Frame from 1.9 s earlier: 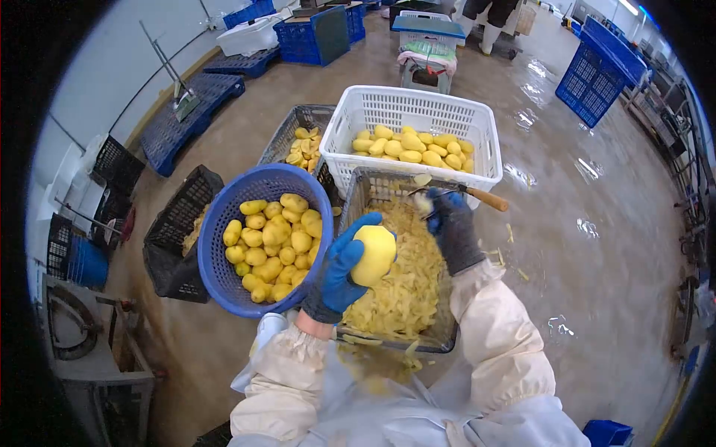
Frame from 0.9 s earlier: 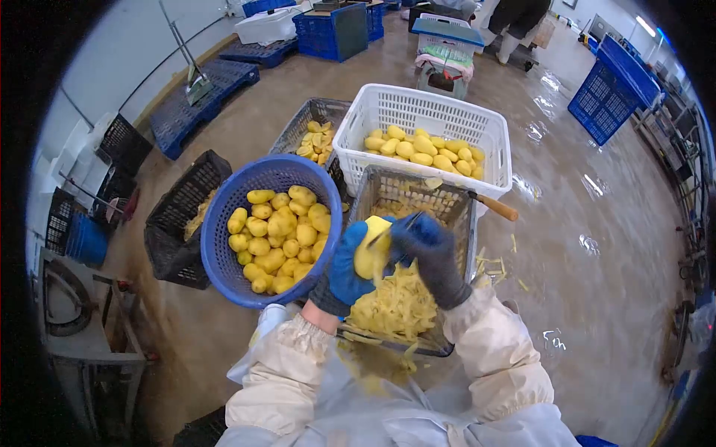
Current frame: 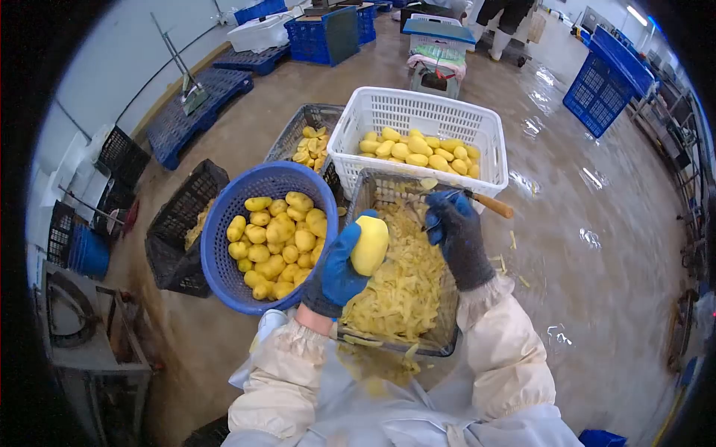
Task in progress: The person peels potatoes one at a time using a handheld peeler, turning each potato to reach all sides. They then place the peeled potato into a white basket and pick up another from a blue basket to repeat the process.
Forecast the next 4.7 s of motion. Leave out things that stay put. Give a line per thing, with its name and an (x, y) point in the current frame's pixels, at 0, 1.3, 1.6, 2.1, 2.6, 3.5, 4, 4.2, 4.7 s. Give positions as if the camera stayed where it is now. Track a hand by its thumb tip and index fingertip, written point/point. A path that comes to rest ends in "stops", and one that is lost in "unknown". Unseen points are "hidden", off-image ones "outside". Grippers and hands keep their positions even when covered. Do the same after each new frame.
handheld vegetable peeler: (426, 199) (432, 195) (428, 198) (413, 206) (440, 194) (415, 219) (425, 219) (414, 219) (399, 222)
oval yellow potato: (369, 245) (384, 255) (381, 248) (369, 243) (371, 246) (367, 253) hidden hidden hidden
left hand: (350, 228)/(372, 220) (397, 275)/(387, 229) (396, 272)/(378, 213) (389, 267)/(369, 213) (376, 266)/(373, 222) (347, 238)/(370, 239) (275, 207)/(275, 199) (293, 219)/(281, 205) (306, 210)/(302, 196)
right hand: (436, 201)/(429, 205) (433, 199)/(432, 207) (436, 200)/(430, 207) (421, 206)/(420, 211) (450, 186)/(446, 190) (432, 206)/(424, 210) (440, 201)/(431, 202) (429, 203)/(420, 206) (411, 210)/(404, 211)

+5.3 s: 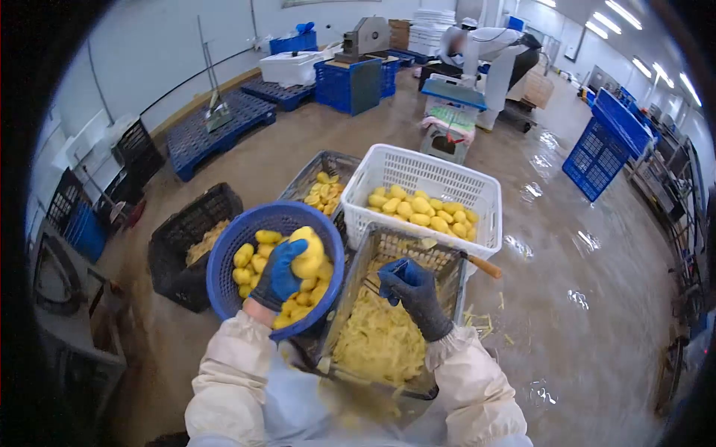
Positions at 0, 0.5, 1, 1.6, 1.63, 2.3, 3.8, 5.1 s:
handheld vegetable peeler: (377, 287) (429, 254) (407, 275) (380, 285) (397, 276) (421, 257) (391, 277) (416, 258)
long yellow potato: (307, 251) (372, 310) (370, 299) (364, 289) (363, 290) (374, 300) (364, 293) (369, 292)
left hand: (301, 244)/(311, 239) (360, 282)/(380, 284) (368, 284)/(384, 284) (354, 273)/(372, 276) (354, 274)/(372, 278) (358, 278)/(387, 283) (371, 298)/(375, 278) (361, 278)/(381, 280)
right hand: (385, 273)/(386, 276) (430, 250)/(428, 254) (418, 265)/(418, 273) (392, 286)/(393, 285) (405, 275)/(406, 276) (423, 261)/(420, 262) (398, 275)/(398, 275) (414, 263)/(415, 263)

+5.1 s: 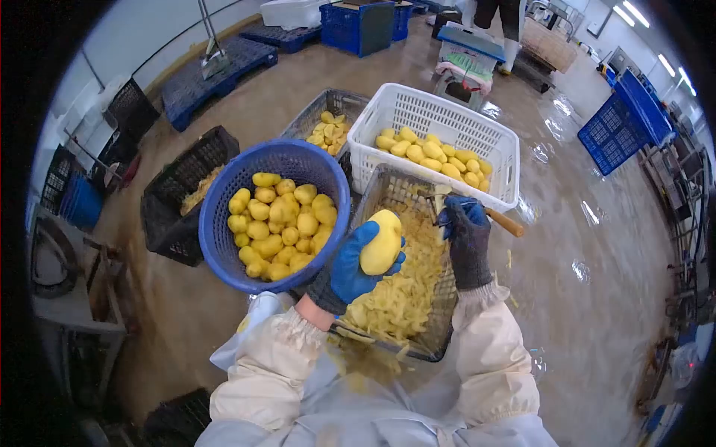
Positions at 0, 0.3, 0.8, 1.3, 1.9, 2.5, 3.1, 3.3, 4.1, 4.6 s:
handheld vegetable peeler: (437, 205) (444, 202) (444, 206) (436, 210) (426, 219) (448, 205) (427, 214) (382, 246) (431, 215) (414, 221)
long yellow potato: (381, 241) (389, 250) (396, 250) (394, 250) (377, 242) (382, 250) (377, 247) (374, 236) (384, 258) (379, 249)
left hand: (373, 224)/(395, 227) (379, 230)/(411, 231) (411, 272)/(404, 215) (404, 270)/(404, 213) (376, 229)/(389, 215) (372, 226)/(397, 229) (365, 223)/(388, 224) (362, 218)/(382, 217) (374, 227)/(403, 230) (364, 223)/(397, 228)
right hand: (435, 210)/(435, 211) (447, 208)/(444, 212) (453, 206)/(447, 211) (444, 210)/(441, 217) (432, 219)/(429, 223) (452, 205)/(448, 207) (425, 217)/(424, 219) (401, 243)/(400, 240) (432, 218)/(429, 221) (420, 223)/(419, 222)

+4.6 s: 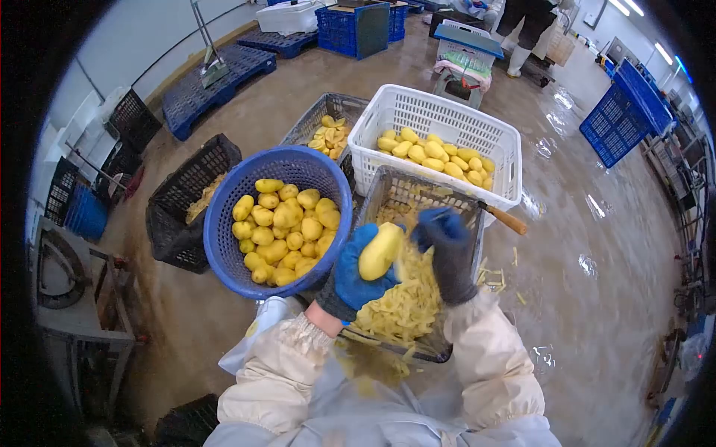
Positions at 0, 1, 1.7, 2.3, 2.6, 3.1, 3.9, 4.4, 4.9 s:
handheld vegetable peeler: (414, 222) (436, 209) (424, 224) (421, 231) (409, 227) (402, 234) (428, 228) (414, 240) (446, 231)
long yellow potato: (380, 251) (381, 252) (388, 254) (372, 236) (372, 229) (382, 243) (384, 245) (396, 257) (395, 235)
left hand: (364, 226)/(398, 230) (376, 234)/(396, 231) (382, 233)/(399, 229) (364, 221)/(373, 221) (356, 214)/(372, 213) (368, 221)/(389, 223) (373, 223)/(402, 233) (387, 239)/(401, 240) (380, 235)/(392, 225)
right hand: (419, 225)/(419, 223) (435, 216)/(435, 215) (435, 218)/(432, 225) (433, 220)/(428, 220) (408, 229)/(409, 225) (430, 219)/(428, 222) (435, 227)/(433, 227) (430, 231)/(429, 233) (459, 219)/(457, 227)

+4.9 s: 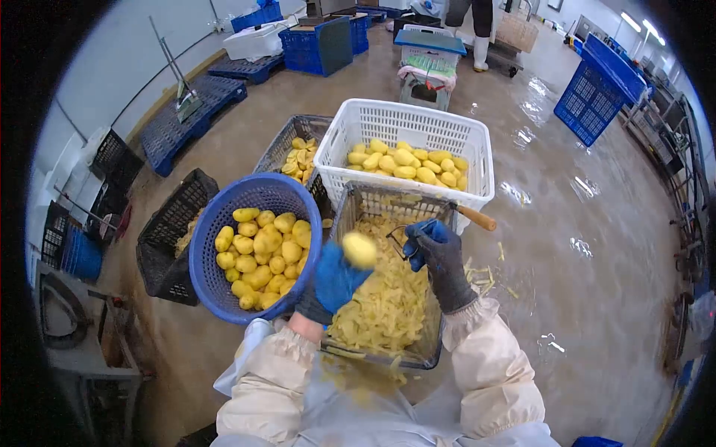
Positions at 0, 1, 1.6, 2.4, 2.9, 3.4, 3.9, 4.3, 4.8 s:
handheld vegetable peeler: (403, 240) (371, 245) (336, 258) (363, 237) (370, 237) (398, 223) (378, 232) (377, 235) (374, 244)
large knobbly yellow potato: (267, 239) hidden (242, 226) (338, 285) (329, 277) (329, 269) (325, 262) (333, 266) (344, 275)
left hand: (343, 251)/(356, 240) (271, 244)/(268, 221) (227, 223)/(253, 207) (319, 259)/(354, 257) (306, 252)/(344, 244) (305, 247)/(337, 239) (308, 244)/(328, 233) (315, 247)/(338, 240) (329, 257)/(352, 247)
right hand: (413, 227)/(414, 235) (382, 229)/(381, 235) (343, 247)/(344, 249) (364, 237)/(368, 240) (371, 236)/(373, 238) (407, 211)/(404, 217) (377, 229)/(379, 230) (379, 229)/(379, 232) (392, 225)/(389, 229)

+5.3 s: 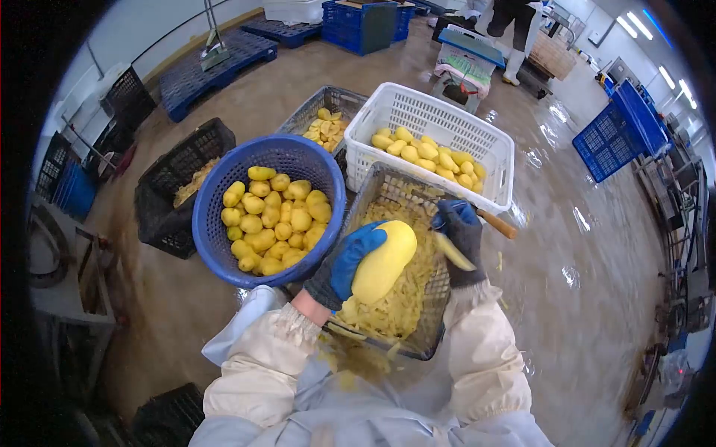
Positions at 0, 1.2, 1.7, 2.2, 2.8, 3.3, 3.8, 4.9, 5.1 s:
handheld vegetable peeler: (435, 208) (432, 210) (360, 277) (359, 268) (435, 219) (411, 242) (418, 227) (400, 245) (445, 206)
large knobbly yellow potato: (384, 261) (376, 250) (376, 243) (371, 238) (392, 267) (400, 254) (387, 250) (386, 261) (392, 268)
left hand: (375, 229)/(393, 227) (359, 220)/(394, 229) (369, 239)/(382, 224) (354, 216)/(387, 219) (391, 265)/(408, 238) (410, 283)/(405, 220) (396, 263)/(402, 219) (382, 235)/(415, 243) (384, 236)/(418, 248)
right hand: (442, 209)/(436, 213) (446, 209)/(439, 212) (376, 272)/(379, 271) (386, 251)/(387, 254) (435, 215)/(432, 220) (447, 211)/(439, 218) (441, 213)/(436, 218) (428, 224)/(429, 232) (443, 212)/(444, 217)

